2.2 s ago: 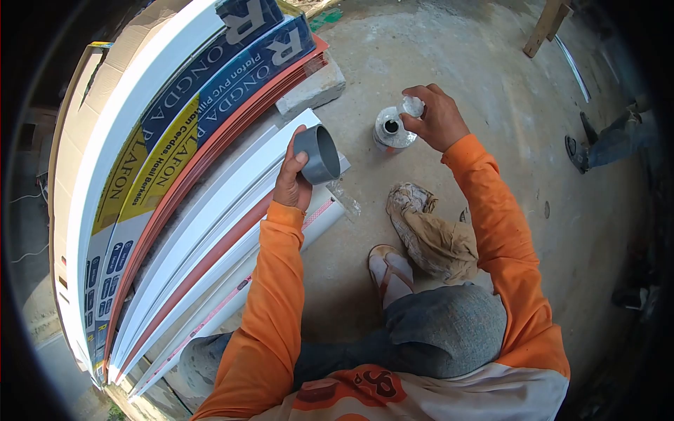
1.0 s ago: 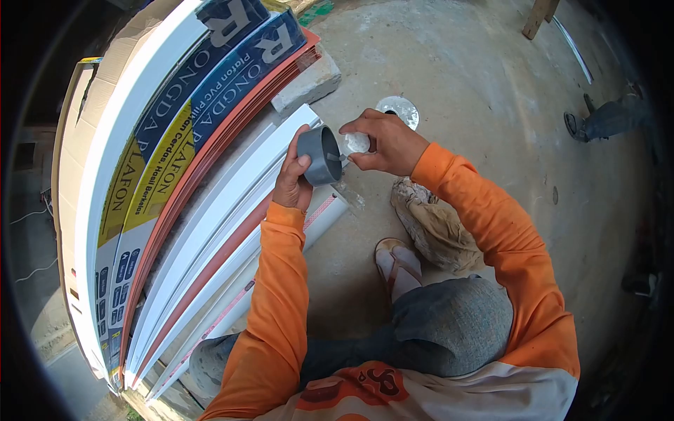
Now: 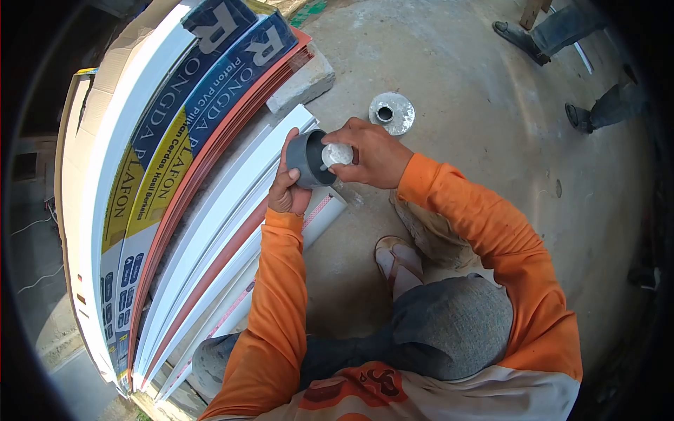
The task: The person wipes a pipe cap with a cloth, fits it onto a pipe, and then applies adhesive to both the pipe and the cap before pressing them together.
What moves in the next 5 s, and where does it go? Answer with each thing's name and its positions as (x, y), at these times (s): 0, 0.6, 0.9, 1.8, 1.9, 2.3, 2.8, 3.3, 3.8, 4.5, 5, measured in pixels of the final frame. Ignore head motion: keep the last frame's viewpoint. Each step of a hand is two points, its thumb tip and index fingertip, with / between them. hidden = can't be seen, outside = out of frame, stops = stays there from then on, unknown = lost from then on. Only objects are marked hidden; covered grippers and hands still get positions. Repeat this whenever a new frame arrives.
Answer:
gray PVC pipe cap: (309, 159) (332, 123) (349, 102) stops
white glue lid with applicator: (337, 155) (426, 69) (419, 88) (397, 142) (409, 148) (392, 111) (428, 88) (349, 184) (337, 202) (338, 212) (338, 209)
metal glue can: (391, 114) (391, 114) (391, 114) (390, 128) (397, 131) (387, 122) (395, 115) stops
long white PVC pipe: (240, 301) (240, 301) (240, 301) (232, 292) (232, 293) (249, 289) (249, 278) (232, 281) (230, 286) stops
left hand: (297, 169)/(297, 128) (312, 98)/(330, 104) (332, 93)/(321, 105) (320, 240)/(294, 197) (323, 241)/(298, 199) (329, 243)/(308, 208) (311, 251)/(295, 230) (300, 239)/(279, 207) (299, 239)/(280, 207) (299, 239)/(280, 202) (294, 240)/(277, 198)
right hand: (339, 165)/(329, 137) (423, 67)/(419, 62) (416, 92)/(414, 82) (397, 150)/(389, 130) (404, 153)/(400, 134) (389, 116)/(390, 95) (420, 85)/(422, 84) (339, 192)/(348, 169) (331, 210)/(333, 185) stops

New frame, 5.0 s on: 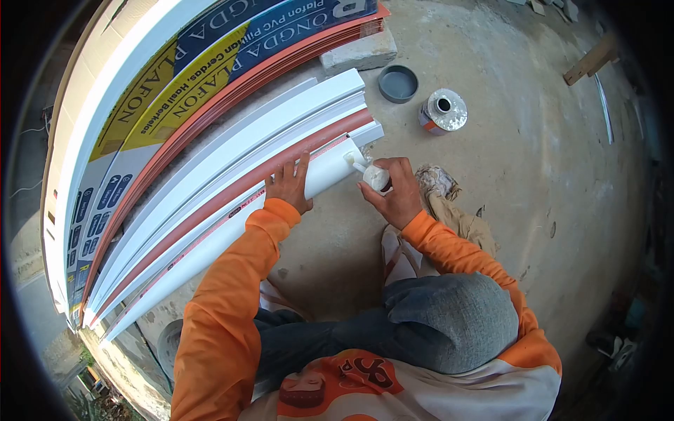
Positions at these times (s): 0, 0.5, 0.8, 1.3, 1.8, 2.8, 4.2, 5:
white glue lid with applicator: (376, 177) (385, 158) (385, 166) (480, 105) (441, 99) (385, 151) (383, 156) (440, 98)
metal glue can: (442, 112) (442, 112) (442, 112) (442, 112) (430, 111) (429, 105) stops
long white PVC pipe: (232, 226) (233, 230) (234, 227) (223, 231) (220, 238) (221, 241) (225, 242) (227, 231)
left hand: (307, 200)/(305, 150) (308, 204)/(306, 156) (308, 203)/(306, 154) (314, 207)/(313, 152) (312, 206)/(310, 159) (312, 209)/(308, 160) (323, 207)/(310, 166) (298, 207)/(297, 158)
right hand: (366, 180)/(381, 156) (371, 167)/(383, 141) (373, 175)/(380, 147) (468, 105)/(484, 92) (433, 106)/(438, 88) (376, 163)/(379, 135) (379, 166)/(371, 140) (436, 100)/(442, 83)

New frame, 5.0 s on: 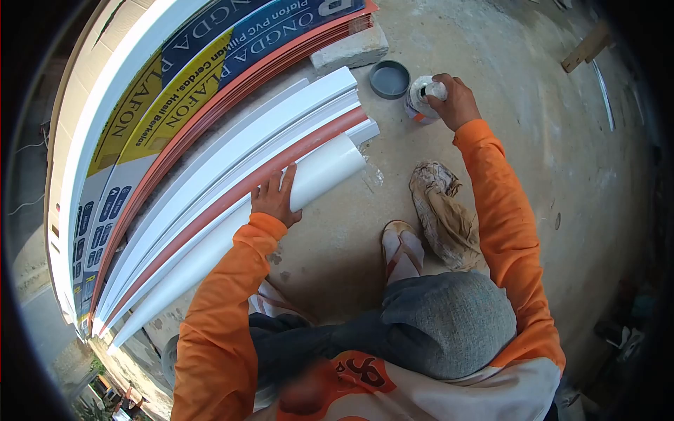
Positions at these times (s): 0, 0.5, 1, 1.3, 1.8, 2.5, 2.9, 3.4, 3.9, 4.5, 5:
white glue lid with applicator: (435, 92) (432, 83) (453, 82) (397, 149) (402, 158) (402, 155) (406, 156) (462, 69) (418, 87) (427, 125) (396, 163)
long white PVC pipe: (226, 238) (228, 240) (226, 240) (221, 241) (215, 242) (206, 249) (207, 246) (261, 236) stops
left hand: (296, 210)/(292, 162) (306, 213)/(302, 162) (307, 213)/(303, 160) (305, 210)/(301, 157) (304, 208)/(303, 155) (304, 210)/(301, 156) (307, 213)/(301, 167) (304, 222)/(310, 181) (309, 221)/(314, 181) (305, 219)/(313, 179) (303, 217)/(313, 183)
right hand: (431, 94)/(436, 76) (432, 87)/(431, 68) (439, 85)/(442, 59) (395, 161)/(386, 130) (398, 170)/(388, 140) (399, 166)/(389, 134) (401, 165)/(392, 132) (450, 76)/(454, 51) (422, 88)/(423, 69) (423, 136)/(421, 103) (402, 175)/(389, 141)

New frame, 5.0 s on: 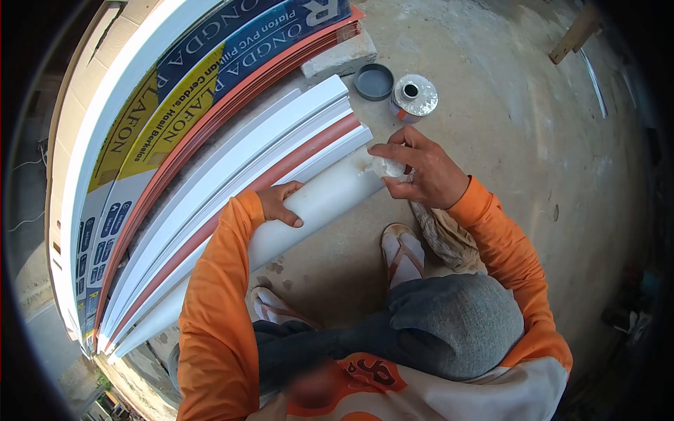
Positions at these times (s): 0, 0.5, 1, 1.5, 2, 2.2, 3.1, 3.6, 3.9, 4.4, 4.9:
white glue lid with applicator: (389, 165) (418, 160) (398, 166) (409, 88) (423, 80) (413, 130) (393, 183) (409, 150) (417, 192) (415, 77) (421, 79)
left hand: (302, 225)/(310, 191) (303, 226)/(319, 205) (309, 217)/(317, 206) (311, 223)/(318, 210) (315, 218)/(314, 201) (312, 216)/(311, 201) (303, 203)/(310, 196) (307, 205)/(315, 200) (306, 203)/(315, 200) (311, 205)/(312, 196) (308, 206)/(312, 195)
right hand: (395, 177)/(381, 145) (417, 172)/(400, 139) (405, 168)/(387, 140) (410, 95)/(407, 73) (420, 84)/(418, 61) (410, 141)/(401, 108) (398, 200)/(378, 168) (410, 168)/(398, 133) (419, 202)/(399, 176) (414, 83)/(414, 60) (419, 86)/(417, 65)

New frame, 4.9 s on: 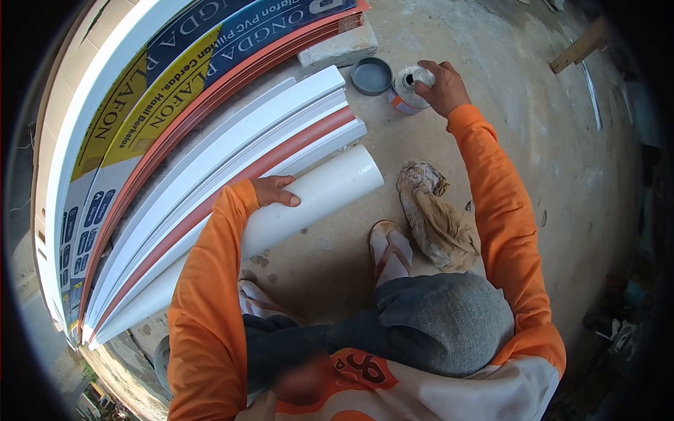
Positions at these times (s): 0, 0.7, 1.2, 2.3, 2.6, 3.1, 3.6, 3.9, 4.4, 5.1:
gray PVC pipe cap: (371, 76) (371, 76) (371, 76) (371, 76) (371, 76) (371, 76) (361, 73) (367, 62) (390, 186) (386, 212)
white glue lid with applicator: (423, 77) (408, 157) (405, 155) (390, 133) (445, 70) (409, 76) (411, 78) stops
long white PVC pipe: (253, 233) (254, 232) (254, 232) (256, 234) (261, 236) (257, 236) (252, 235) (251, 233) (260, 230) (279, 250)
left hand: (299, 201)/(302, 188) (297, 195)/(304, 188) (299, 200)/(301, 186) (305, 209)/(300, 186) (307, 211)/(302, 186) (305, 211)/(300, 186) (303, 211)/(299, 188) (301, 209)/(298, 185) (288, 205)/(293, 188) (303, 218)/(313, 216)
right hand: (421, 84)/(420, 62) (409, 164)/(405, 136) (402, 161)/(401, 131) (386, 138)/(389, 118) (430, 69)/(443, 56) (405, 82)/(411, 65) (369, 93)/(379, 55) (378, 87)/(378, 41) (407, 203)/(380, 145) (408, 193)/(381, 181)

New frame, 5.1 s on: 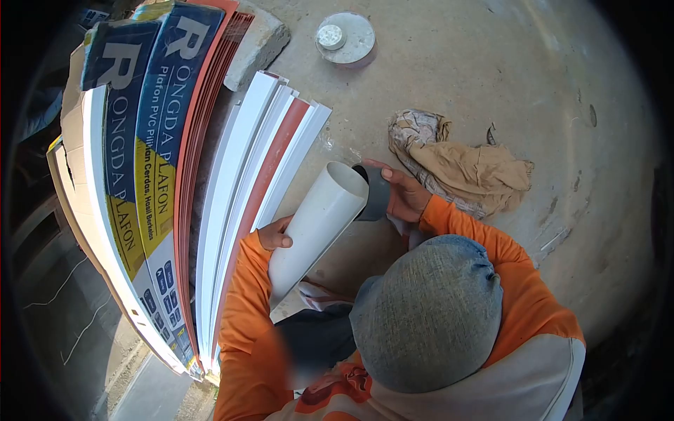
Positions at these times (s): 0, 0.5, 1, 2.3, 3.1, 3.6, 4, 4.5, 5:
gray PVC pipe cap: (375, 194) (358, 162) (337, 174) (310, 155) (311, 159) (310, 163) (322, 163) (324, 161) (303, 175)
long white PVC pipe: (286, 269) (285, 260) (278, 263) (249, 268) (251, 266) (255, 264) (262, 262) (264, 260) (259, 270)
left hand: (289, 239)/(315, 219) (296, 230)/(318, 210) (306, 231)/(313, 203) (284, 194)/(280, 184) (306, 199)/(297, 177) (295, 194)/(298, 182) (290, 188)/(292, 177) (293, 188)/(291, 171) (301, 193)/(304, 187)
right hand: (383, 168)/(363, 158) (359, 157)/(347, 135) (337, 166)/(328, 142) (298, 134)/(306, 124) (303, 139)/(313, 125) (330, 196)/(324, 177) (334, 197)/(332, 182) (333, 194)/(332, 187) (332, 193)/(328, 187)

